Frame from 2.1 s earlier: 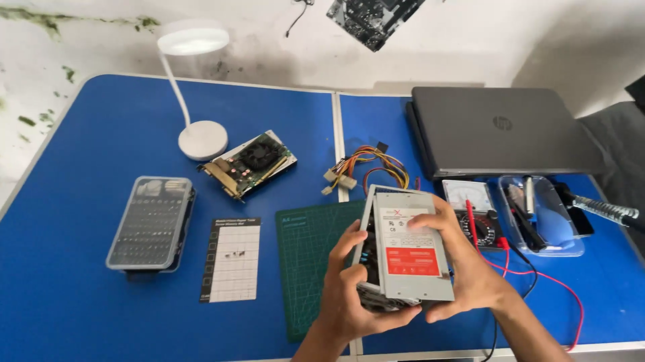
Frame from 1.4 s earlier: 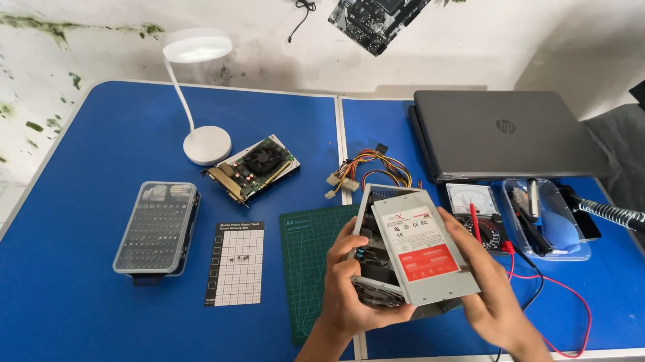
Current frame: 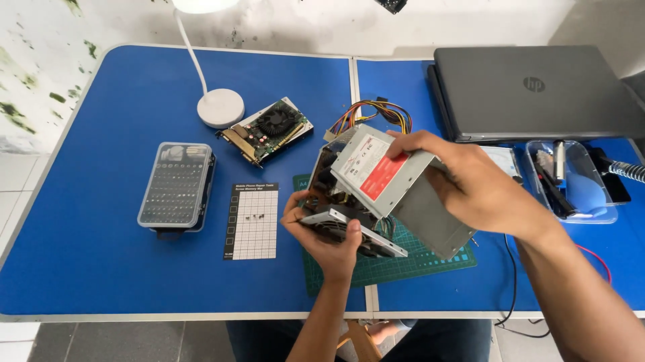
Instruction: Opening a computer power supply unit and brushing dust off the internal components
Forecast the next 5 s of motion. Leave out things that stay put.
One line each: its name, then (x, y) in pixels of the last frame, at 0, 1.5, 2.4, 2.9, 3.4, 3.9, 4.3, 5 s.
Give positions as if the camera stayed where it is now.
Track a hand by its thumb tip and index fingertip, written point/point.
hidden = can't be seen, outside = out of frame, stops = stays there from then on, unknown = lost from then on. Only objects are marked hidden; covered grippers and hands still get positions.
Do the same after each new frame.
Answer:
computer power supply unit with cables: (348, 206) (342, 207) (342, 201) (341, 202) (340, 201) (335, 200) (337, 203) (339, 205)
gray metal power supply cover: (403, 191) (405, 156) (428, 108) (478, 135) (509, 149) (573, 188) (496, 107) (437, 94)
left hand: (352, 221)/(313, 212) (320, 222)/(296, 214) (318, 224)/(293, 211) (325, 222)/(301, 220) (317, 219)/(291, 208) (314, 217)/(289, 208) (318, 218)/(294, 209) (327, 228)/(298, 224)
right hand: (433, 168)/(393, 157) (406, 121)/(376, 120) (420, 76)/(411, 57) (489, 118)/(490, 97) (528, 144)/(544, 136) (586, 198)/(617, 183) (513, 119)/(538, 113) (458, 110)/(479, 100)

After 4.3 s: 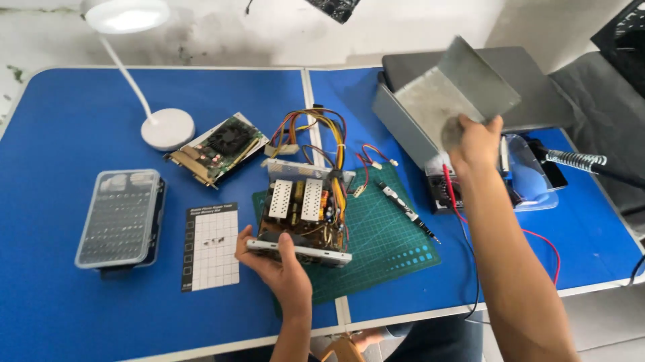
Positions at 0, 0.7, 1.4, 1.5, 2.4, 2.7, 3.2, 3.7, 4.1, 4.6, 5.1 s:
gray metal power supply cover: (443, 106) (388, 97) (364, 89) (362, 91) (352, 106) stops
left hand: (280, 235)/(255, 229) (291, 245)/(260, 245) (283, 249)/(258, 241) (284, 250)/(258, 242) (286, 250)/(260, 244) (292, 258)/(271, 249) (314, 275)/(282, 259) (282, 277)/(280, 264) (265, 275)/(279, 252) (253, 254)/(265, 243) (253, 250)/(261, 246)
right hand: (460, 116)/(481, 108) (410, 111)/(428, 100) (387, 116)/(403, 97) (388, 118)/(403, 98) (376, 103)/(401, 105) (396, 123)/(410, 103) (393, 230)/(387, 217) (376, 244)/(371, 242) (376, 238)/(369, 236) (379, 239)/(371, 237) (381, 239)/(374, 238)

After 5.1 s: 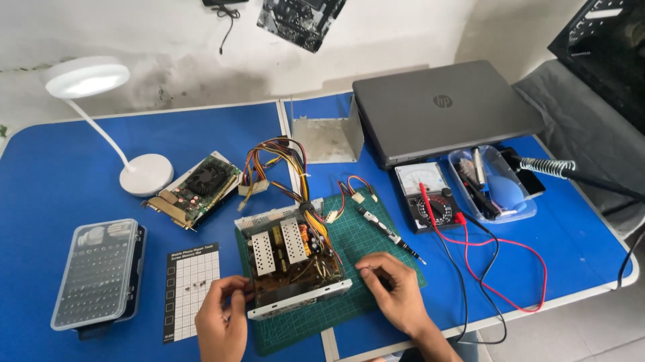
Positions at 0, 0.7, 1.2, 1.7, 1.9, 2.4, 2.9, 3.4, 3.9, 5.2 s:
left hand: (237, 291)/(246, 286) (241, 289)/(249, 282) (235, 290)/(244, 286) (375, 309)/(382, 306) (457, 305)/(462, 304) (525, 323)/(528, 321) (516, 323)/(517, 320) (520, 307)/(525, 300) (518, 236)/(512, 226) (524, 202)/(498, 198)
right hand: (363, 269)/(356, 269) (362, 269)/(355, 269) (370, 270)/(363, 269) (463, 259)/(455, 251) (503, 243)/(496, 238) (520, 217)/(516, 215) (496, 205)/(508, 215) (493, 202)/(511, 217) (492, 212)/(502, 218) (497, 217)/(496, 211)

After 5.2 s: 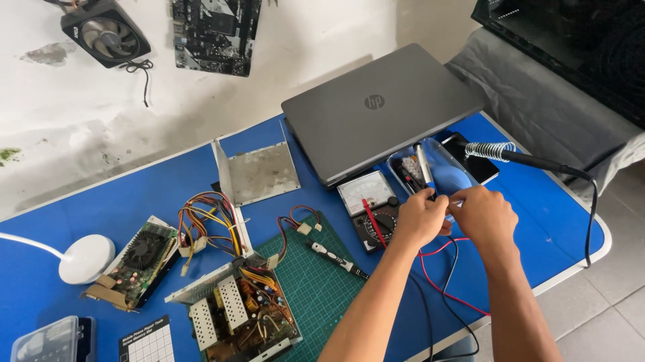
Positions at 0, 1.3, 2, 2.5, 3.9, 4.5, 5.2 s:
pink cleaning brush: (425, 181) (468, 183) (420, 181) (345, 202) (285, 253) (262, 284) (262, 280)
blue and silver desoldering pump: (426, 173) (418, 180) (418, 185) stops
left hand: (455, 202)/(440, 194) (447, 199)/(451, 195) (426, 192)/(438, 186) (349, 220)/(367, 217) (223, 295)/(227, 328) (202, 305)/(217, 289) (189, 309)/(209, 286)
right hand: (453, 208)/(453, 201) (505, 200)/(487, 195) (439, 213)/(434, 201) (356, 244)/(353, 217) (301, 280)/(293, 276) (274, 291)/(265, 274) (273, 288)/(264, 269)

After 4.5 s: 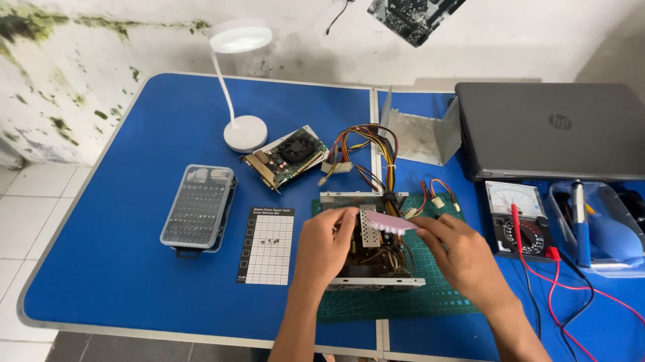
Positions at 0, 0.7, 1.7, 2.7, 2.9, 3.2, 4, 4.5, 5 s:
computer power supply unit with cables: (369, 243) (369, 243) (363, 238) (377, 214) stops
pink cleaning brush: (399, 225) (395, 222) (399, 189) (417, 173) (410, 191) (408, 194) (405, 193) stops
left hand: (353, 214)/(359, 209) (349, 210)/(358, 202) (341, 196)/(340, 187) (345, 180)/(344, 159) (346, 181)/(346, 162) stops
right hand: (418, 235)/(411, 218) (412, 233)/(405, 214) (402, 202)/(397, 196) (411, 189)/(423, 165) (417, 194)/(425, 192) (413, 198)/(427, 203) (410, 198)/(423, 197) (419, 201)/(422, 194) (416, 205)/(413, 193)

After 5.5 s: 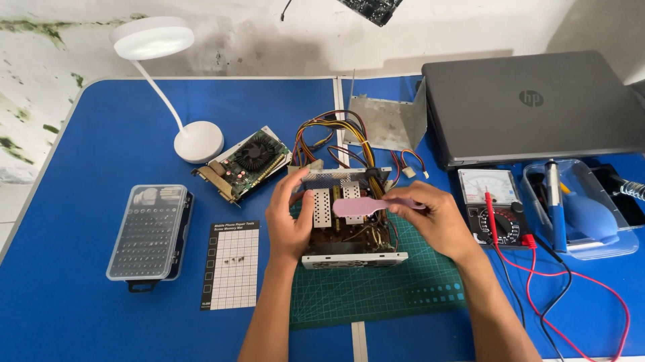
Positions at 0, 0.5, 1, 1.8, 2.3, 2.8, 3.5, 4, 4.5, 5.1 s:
pink cleaning brush: (371, 206) (373, 197) (371, 203) (371, 199) (372, 205) (376, 200) (374, 203) (375, 197) (375, 202) (380, 194)
right hand: (385, 205)/(379, 194) (386, 201)/(383, 190) (386, 204)/(380, 189) (384, 203)/(383, 190) (385, 205)/(383, 193) (388, 202)/(386, 193) (392, 205)/(382, 192) (396, 203)/(383, 190) stops

